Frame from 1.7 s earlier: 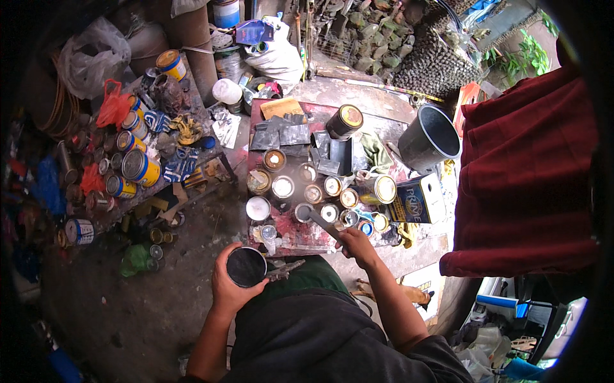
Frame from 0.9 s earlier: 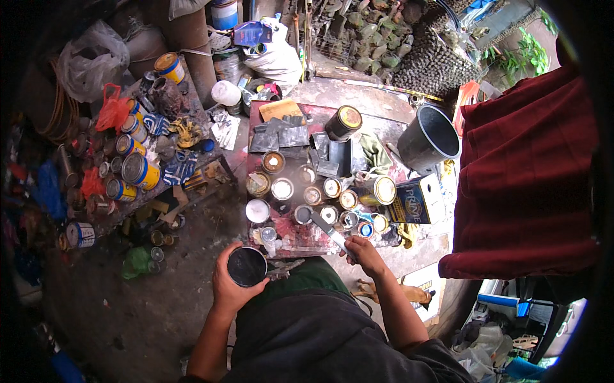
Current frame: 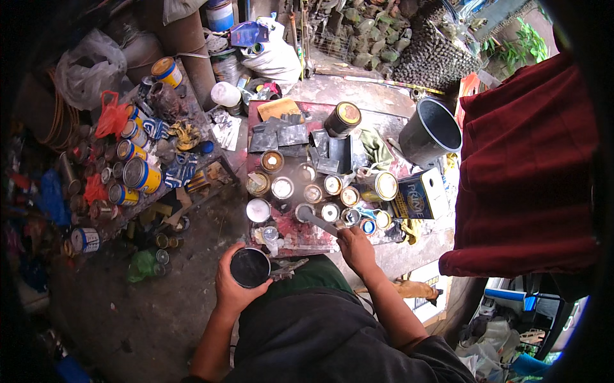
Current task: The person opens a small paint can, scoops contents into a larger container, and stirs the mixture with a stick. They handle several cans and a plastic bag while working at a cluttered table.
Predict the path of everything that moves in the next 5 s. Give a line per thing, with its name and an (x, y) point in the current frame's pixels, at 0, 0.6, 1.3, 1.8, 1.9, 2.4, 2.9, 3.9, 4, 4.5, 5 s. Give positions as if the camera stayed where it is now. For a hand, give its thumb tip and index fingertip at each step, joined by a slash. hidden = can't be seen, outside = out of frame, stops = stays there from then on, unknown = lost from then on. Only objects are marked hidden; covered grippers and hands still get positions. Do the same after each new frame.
large open can of black paint: (250, 268) (249, 267) (254, 261) (253, 263) (252, 263) (252, 262) (256, 265) (246, 280) (244, 282) (251, 281) (303, 248)
flat stirring stick: (321, 223) (320, 225) (383, 184) (393, 176) (393, 176) (393, 179) (393, 183) (387, 191) stops
small can of gray paint: (304, 214) (304, 214) (304, 214) (304, 214) (304, 214) (304, 214) (304, 214) (304, 214) (304, 214) (307, 225) (358, 259)
left hand: (267, 281)/(238, 246) (267, 280)/(237, 244) (272, 277)/(243, 239) (273, 278)/(241, 242) (273, 278)/(241, 241) (272, 277)/(239, 240) (273, 280)/(244, 242) (267, 299)/(233, 260) (266, 300)/(232, 261) (267, 297)/(242, 258) (315, 271)/(295, 224)
right hand: (340, 241)/(341, 236) (337, 240)/(339, 233) (378, 206)/(386, 201) (386, 192)/(395, 191) (385, 193)/(396, 192) (386, 200)/(397, 199) (385, 202)/(385, 202) (298, 227)/(317, 208) (297, 226)/(316, 208) (303, 235)/(319, 213) (353, 281)/(370, 234)

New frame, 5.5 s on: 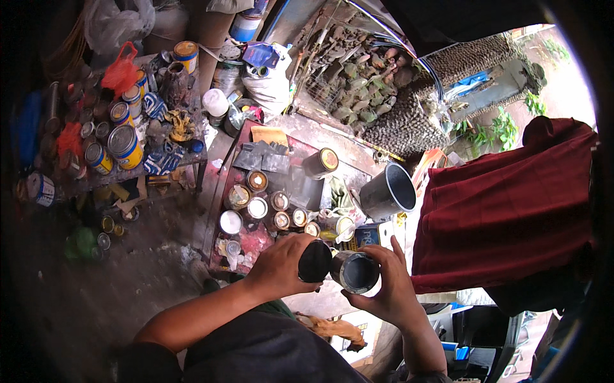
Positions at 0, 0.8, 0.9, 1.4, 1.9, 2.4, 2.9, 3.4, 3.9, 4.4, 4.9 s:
small can of gray paint: (356, 271) (357, 267) (357, 267) (358, 268) (363, 269) (365, 270) (367, 269) (368, 266) (369, 268) (375, 266) (378, 267)
right hand: (347, 295)/(366, 251) (355, 290)/(368, 245) (355, 290)/(368, 245) (356, 292)/(370, 247) (360, 292)/(373, 245) (360, 293)/(375, 247) (364, 293)/(378, 247) (367, 290)/(381, 243) (367, 293)/(381, 245) (371, 291)/(387, 242) (374, 291)/(390, 244)

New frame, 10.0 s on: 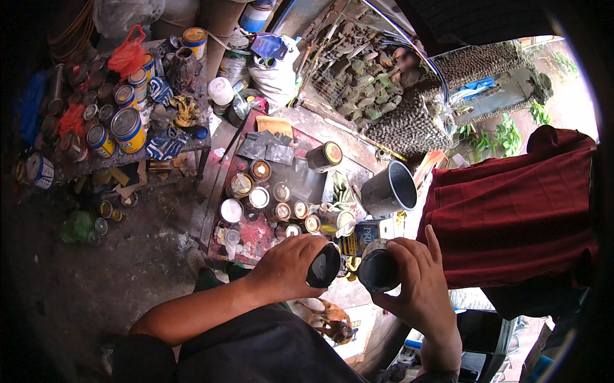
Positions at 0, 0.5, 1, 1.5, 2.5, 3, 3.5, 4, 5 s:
large open can of black paint: (323, 265) (326, 268) (325, 268) (323, 266) (240, 264) (238, 281) (240, 259) (243, 252) (255, 265)
small can of gray paint: (379, 268) (376, 273) (374, 272) (373, 270) (313, 251) (272, 245) (270, 234) stops
left hand: (322, 286)/(327, 240) (324, 288)/(329, 241) (323, 289)/(328, 242) (322, 288)/(326, 241) (251, 290)/(239, 235) (250, 306)/(235, 254) (245, 281)/(241, 233) (249, 275)/(246, 229) (257, 284)/(258, 243)
right hand: (373, 292)/(391, 246) (370, 297)/(387, 249) (369, 296)/(387, 249) (366, 295)/(384, 248) (301, 263)/(322, 243) (263, 255)/(280, 237) (287, 263)/(302, 253) (276, 292)/(279, 277) (256, 296)/(258, 277)

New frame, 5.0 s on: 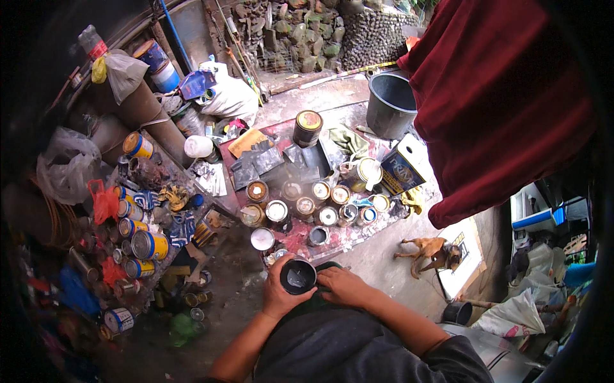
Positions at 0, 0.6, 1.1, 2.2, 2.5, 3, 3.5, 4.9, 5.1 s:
large open can of black paint: (298, 277) (261, 303) (256, 320) (260, 327) (264, 325) (264, 326) (269, 320) (289, 262) (296, 259)
small round can lid: (282, 256) (282, 256) (282, 256) (299, 249) (314, 228) (303, 227) stops
left hand: (313, 289)/(286, 258) (281, 310)/(247, 288) (281, 326)/(236, 309) (286, 334)/(239, 315) (289, 334)/(244, 313) (289, 334)/(244, 312) (293, 330)/(249, 306) (307, 263)/(274, 256) (314, 260)/(281, 251)
right hand: (322, 298)/(315, 280) (324, 246)/(314, 225) (308, 235)/(303, 218) (304, 257)/(297, 238) (312, 236)/(314, 220) (307, 238)/(309, 227) (313, 241)/(308, 231) (307, 262)/(306, 258) (315, 259)/(315, 256)

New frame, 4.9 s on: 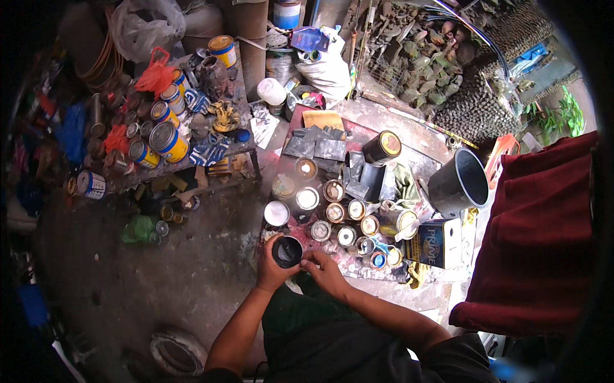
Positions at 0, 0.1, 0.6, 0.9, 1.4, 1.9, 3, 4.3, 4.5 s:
large open can of black paint: (287, 252) (296, 254) (339, 256) (336, 256) (335, 255) (334, 255) (331, 252) stops
left hand: (302, 264)/(278, 236) (310, 266)/(288, 238) (345, 271)/(335, 238) (342, 268)/(335, 238) (335, 270)/(331, 237) (326, 244)/(328, 239) (315, 240)/(314, 238) (300, 241)/(299, 233) (296, 253)/(288, 244)
right hand: (304, 264)/(304, 260) (312, 266)/(313, 263) (347, 268)/(347, 267) (342, 266)/(346, 266) (340, 265)/(343, 271) (341, 264)/(345, 268) (332, 262)/(338, 262) (335, 229)/(334, 226) (335, 229)/(335, 226)

